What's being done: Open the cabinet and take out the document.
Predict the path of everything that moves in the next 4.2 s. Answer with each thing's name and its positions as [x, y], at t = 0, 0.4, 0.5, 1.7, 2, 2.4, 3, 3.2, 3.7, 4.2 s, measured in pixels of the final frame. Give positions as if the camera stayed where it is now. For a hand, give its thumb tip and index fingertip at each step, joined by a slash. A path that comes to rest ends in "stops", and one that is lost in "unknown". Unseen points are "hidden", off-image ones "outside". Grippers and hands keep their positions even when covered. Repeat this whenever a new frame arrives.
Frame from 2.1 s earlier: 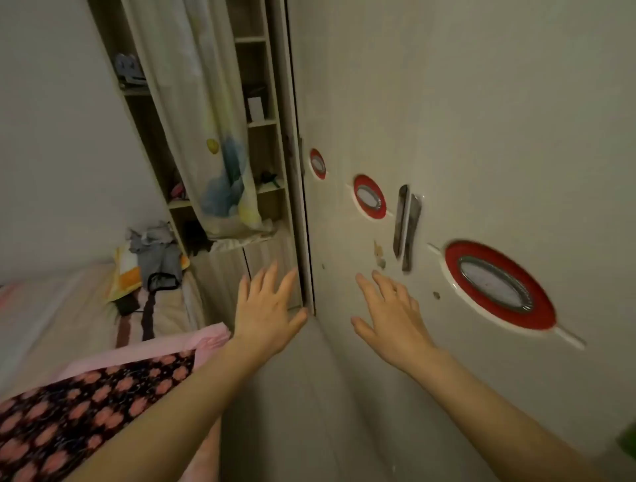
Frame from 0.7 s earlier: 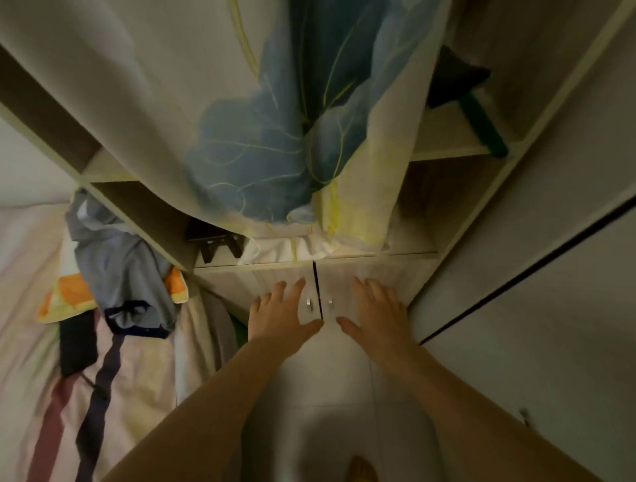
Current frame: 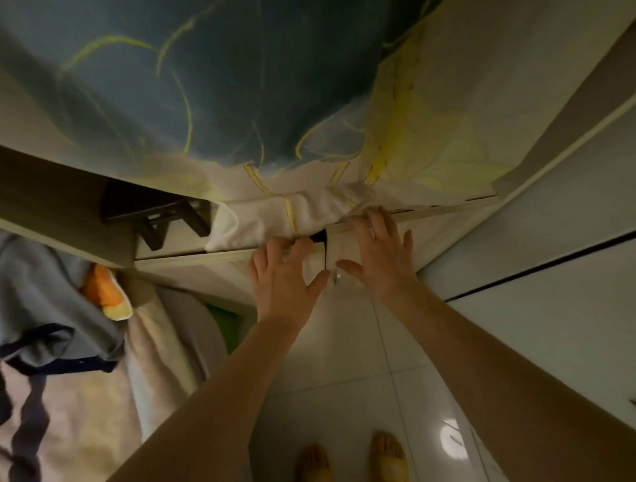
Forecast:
white stapled document: hidden [367, 242] [367, 242] [367, 242] [365, 235] [370, 252] [370, 267] [369, 269] [384, 293] [526, 448]
light wood cabinet door: [237, 278] [229, 293] [223, 302] [214, 333] stops
light wood cabinet door: [407, 238] [424, 262] [431, 275] [479, 295] stops
left hand: [328, 270]/[309, 241] [330, 310]/[308, 297] [325, 336]/[302, 320] [347, 281]/[341, 244] [330, 271]/[332, 241] [358, 296]/[352, 286] [341, 278]/[329, 246] [342, 282]/[327, 251] [354, 317]/[332, 279] [410, 456]/[358, 361]
right hand: [340, 262]/[350, 215] [357, 319]/[371, 287] [378, 339]/[392, 310] [372, 291]/[378, 264] [359, 275]/[369, 252] [369, 271]/[392, 256] [382, 285]/[399, 259] [382, 286]/[396, 263] [414, 310]/[415, 280] [518, 436]/[515, 380]

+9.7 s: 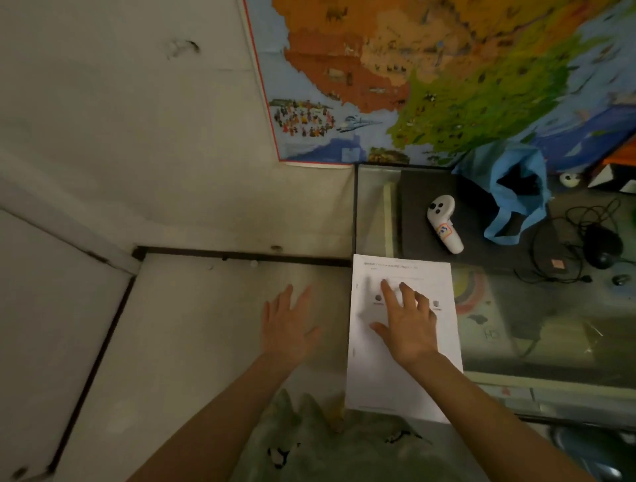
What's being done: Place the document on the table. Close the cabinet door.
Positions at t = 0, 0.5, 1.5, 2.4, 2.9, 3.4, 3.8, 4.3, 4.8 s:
white stapled document: [403, 336] [317, 321] hidden hidden hidden hidden hidden hidden hidden
left hand: [321, 318]/[307, 279] [43, 368]/[6, 335] unknown
right hand: [370, 317]/[387, 276] [114, 331]/[116, 288] outside unknown

